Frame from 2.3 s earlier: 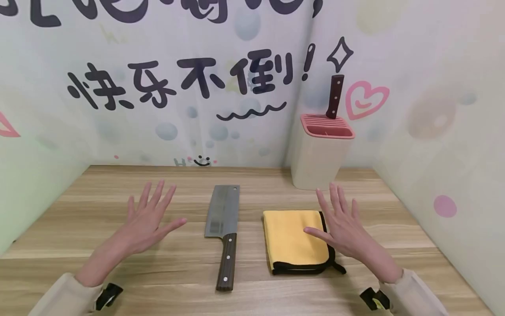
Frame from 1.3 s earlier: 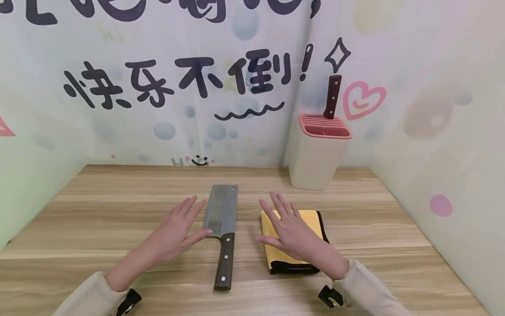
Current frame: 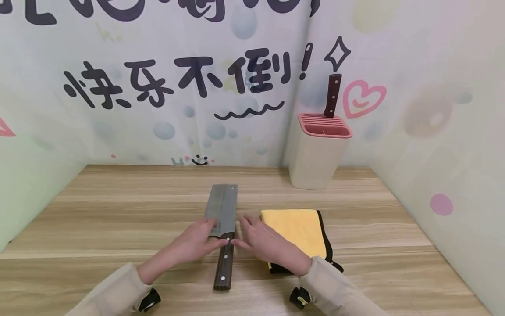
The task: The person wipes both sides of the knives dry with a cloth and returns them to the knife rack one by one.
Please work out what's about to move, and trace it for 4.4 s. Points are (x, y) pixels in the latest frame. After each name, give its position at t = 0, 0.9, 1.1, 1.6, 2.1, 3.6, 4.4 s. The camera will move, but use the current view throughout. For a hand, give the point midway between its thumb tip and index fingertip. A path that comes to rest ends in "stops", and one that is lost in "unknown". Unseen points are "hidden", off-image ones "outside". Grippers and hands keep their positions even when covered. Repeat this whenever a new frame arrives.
steel cleaver with dark wooden handle: (223, 223) (223, 223) (223, 223) (222, 223) (222, 222) (227, 208) (234, 192)
left hand: (222, 234) (223, 251) (222, 254) (225, 254) (225, 258) (240, 235) (244, 234)
right hand: (234, 226) (233, 243) (232, 244) (231, 244) (228, 242) (234, 227) (234, 219)

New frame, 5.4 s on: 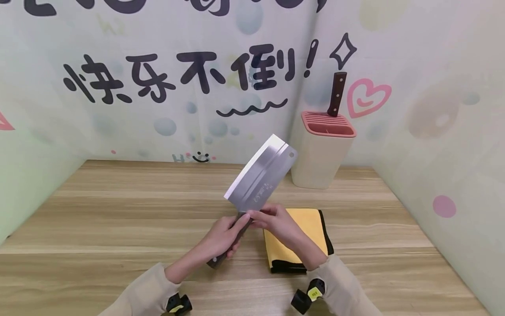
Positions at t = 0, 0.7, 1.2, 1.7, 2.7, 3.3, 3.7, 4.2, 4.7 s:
steel cleaver with dark wooden handle: (252, 193) (253, 196) (248, 199) (242, 197) (240, 197) (239, 198) (236, 197) (239, 199) (243, 203)
yellow cloth with black trim: (297, 239) (297, 239) (297, 239) (297, 239) (296, 235) (295, 228) (305, 203) (304, 191) (269, 214)
left hand: (246, 227) (247, 231) (239, 229) (233, 228) (230, 228) (229, 229) (226, 229) (229, 230) (234, 233)
right hand: (245, 212) (247, 214) (252, 218) (278, 253) (289, 235) (291, 222) (304, 206) (304, 190) (254, 214)

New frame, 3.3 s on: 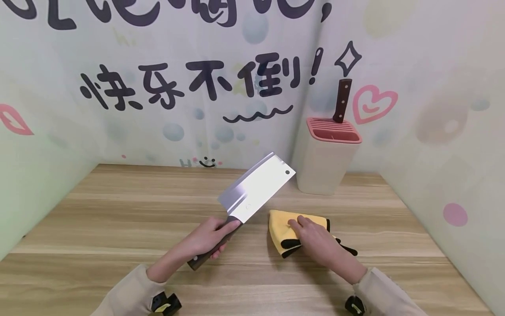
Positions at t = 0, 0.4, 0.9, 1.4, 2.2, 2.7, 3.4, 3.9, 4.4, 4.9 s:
yellow cloth with black trim: (300, 233) (310, 209) (308, 197) (273, 219) (274, 222) (281, 216) (305, 202) (311, 199) (304, 205) (286, 216)
right hand: (296, 228) (309, 212) (308, 195) (259, 218) (258, 223) (267, 215) (293, 198) (297, 196) (286, 200) (268, 215)

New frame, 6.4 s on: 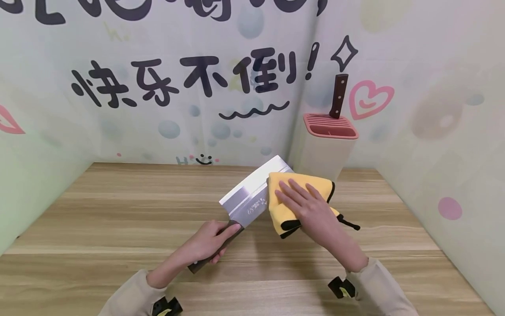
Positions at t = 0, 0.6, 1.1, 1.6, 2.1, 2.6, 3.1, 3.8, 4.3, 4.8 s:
yellow cloth with black trim: (301, 203) (309, 198) (298, 204) (280, 214) (274, 217) (283, 212) (297, 204) (311, 196) (309, 198) (298, 204)
left hand: (235, 235) (236, 237) (238, 239) (240, 240) (240, 241) (238, 241) (236, 242) (235, 244) stops
right hand: (288, 199) (295, 194) (280, 200) (264, 212) (261, 216) (268, 209) (284, 199) (297, 193) (292, 193) (280, 199)

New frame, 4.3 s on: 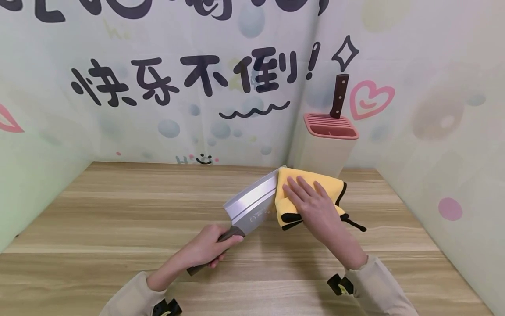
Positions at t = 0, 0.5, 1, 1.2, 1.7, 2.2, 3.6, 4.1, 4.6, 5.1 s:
yellow cloth with black trim: (309, 198) (298, 204) (284, 211) (278, 214) (271, 217) (269, 217) (308, 196) (312, 195) (305, 199) (291, 207)
right hand: (292, 193) (280, 199) (266, 210) (262, 213) (256, 219) (256, 220) (294, 192) (295, 190) (288, 194) (275, 203)

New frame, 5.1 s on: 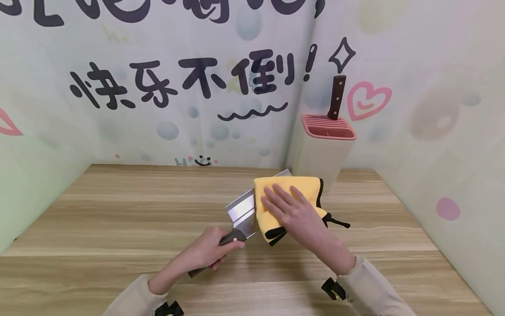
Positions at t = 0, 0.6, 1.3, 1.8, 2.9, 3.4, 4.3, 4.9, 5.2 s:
yellow cloth with black trim: (289, 208) (270, 218) (265, 218) (265, 216) (291, 204) (301, 197) (305, 195) (294, 202) (287, 207)
right hand: (273, 204) (256, 219) (251, 222) (252, 220) (277, 199) (287, 193) (289, 190) (277, 197) (271, 202)

